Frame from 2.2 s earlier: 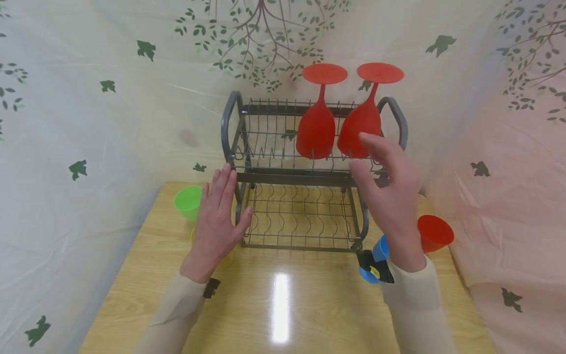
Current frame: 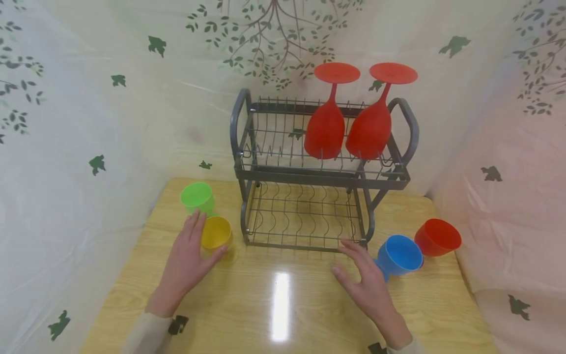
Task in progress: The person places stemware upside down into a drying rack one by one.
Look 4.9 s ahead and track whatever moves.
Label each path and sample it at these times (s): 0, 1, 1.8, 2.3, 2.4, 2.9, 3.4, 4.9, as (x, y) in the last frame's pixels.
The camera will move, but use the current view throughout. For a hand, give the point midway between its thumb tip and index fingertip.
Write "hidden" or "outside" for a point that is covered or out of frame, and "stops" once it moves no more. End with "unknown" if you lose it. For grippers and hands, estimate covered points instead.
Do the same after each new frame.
yellow plastic wine glass: (218, 237) (221, 237) (220, 246) (233, 252) (236, 252) (255, 248) (264, 241) (301, 242)
left hand: (216, 231) (229, 234) (222, 238) (223, 240) (225, 240) (233, 239) (236, 236) (271, 232)
right hand: (337, 259) (335, 261) (335, 259) (333, 259) (333, 259) (334, 258) (332, 258) (314, 261)

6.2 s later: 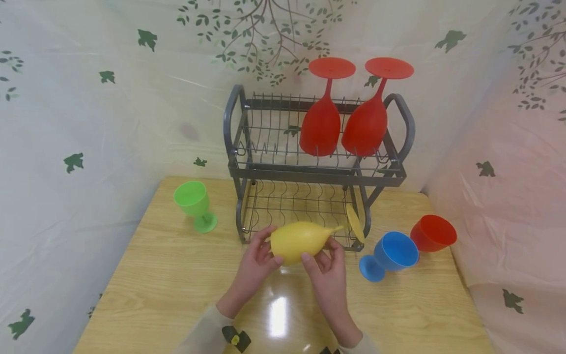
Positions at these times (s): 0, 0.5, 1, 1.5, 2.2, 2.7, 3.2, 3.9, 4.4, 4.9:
yellow plastic wine glass: (309, 239) (312, 239) (318, 241) (322, 241) (324, 242) (324, 241) (322, 236) (314, 212) (307, 189) (296, 167)
left hand: (281, 242) (285, 247) (275, 243) (252, 223) (240, 190) (244, 186) (241, 182) (240, 181) unknown
right hand: (313, 245) (317, 244) (324, 245) (327, 246) (329, 244) (329, 245) (327, 240) (318, 217) (310, 195) (301, 176)

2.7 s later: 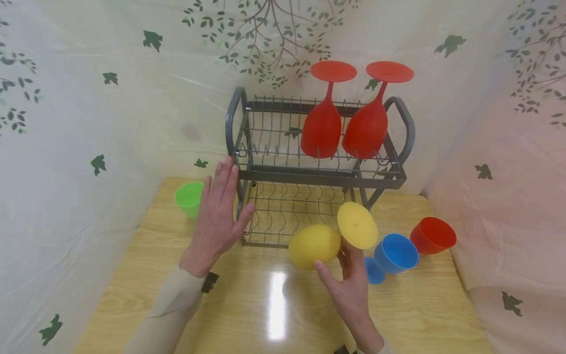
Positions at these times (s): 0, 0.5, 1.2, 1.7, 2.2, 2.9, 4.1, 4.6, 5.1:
yellow plastic wine glass: (324, 242) (321, 236) (313, 210) (306, 186) (295, 164) (294, 135) (275, 111) (274, 104) (273, 100)
right hand: (328, 246) (326, 240) (317, 216) (309, 194) (301, 174) (297, 145) (280, 120) (279, 111) (278, 105)

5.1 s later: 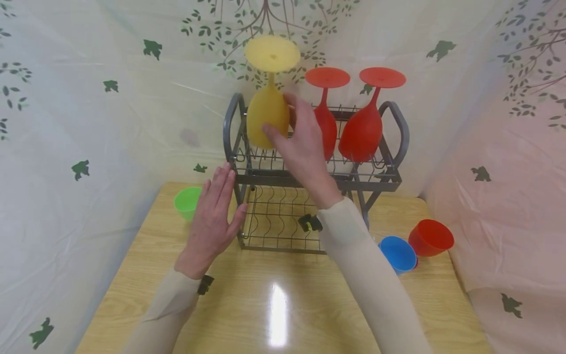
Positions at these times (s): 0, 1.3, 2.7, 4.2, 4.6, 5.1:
yellow plastic wine glass: (269, 106) (264, 120) stops
right hand: (274, 111) (268, 122) (284, 157) (326, 225) (313, 237) (305, 249)

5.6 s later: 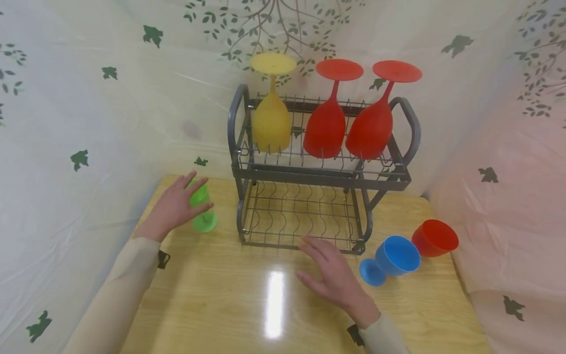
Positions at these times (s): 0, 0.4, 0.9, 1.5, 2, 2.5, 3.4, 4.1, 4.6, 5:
green plastic wine glass: (200, 202) (202, 198) (201, 205) (200, 221) (199, 232) (210, 236) (241, 241) (261, 241) (269, 240) (276, 239)
left hand: (210, 192) (208, 193) (203, 197) (183, 210) (172, 218) (184, 220) (215, 230) (231, 235) (240, 236) (246, 236)
right hand: (299, 259) (298, 262) (299, 263) (304, 263) (306, 261) (308, 260) (309, 257) (314, 258) (320, 261) (314, 267)

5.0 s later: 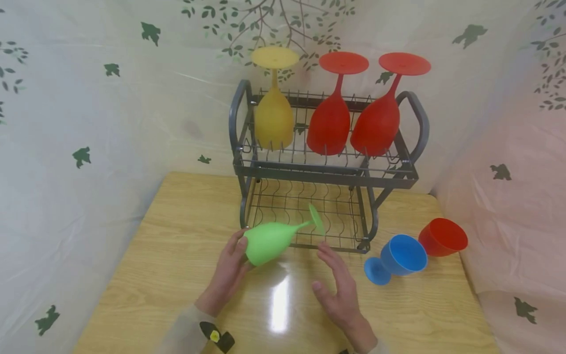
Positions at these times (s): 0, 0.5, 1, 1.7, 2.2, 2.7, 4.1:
green plastic wine glass: (276, 239) (287, 238) (297, 238) (310, 238) (316, 238) (332, 234) (345, 218)
left hand: (249, 233) (260, 232) (268, 232) (283, 236) (280, 235) (259, 230) (253, 226)
right hand: (317, 266) (311, 259) (309, 251) (318, 244) (324, 244) (339, 240) (351, 222)

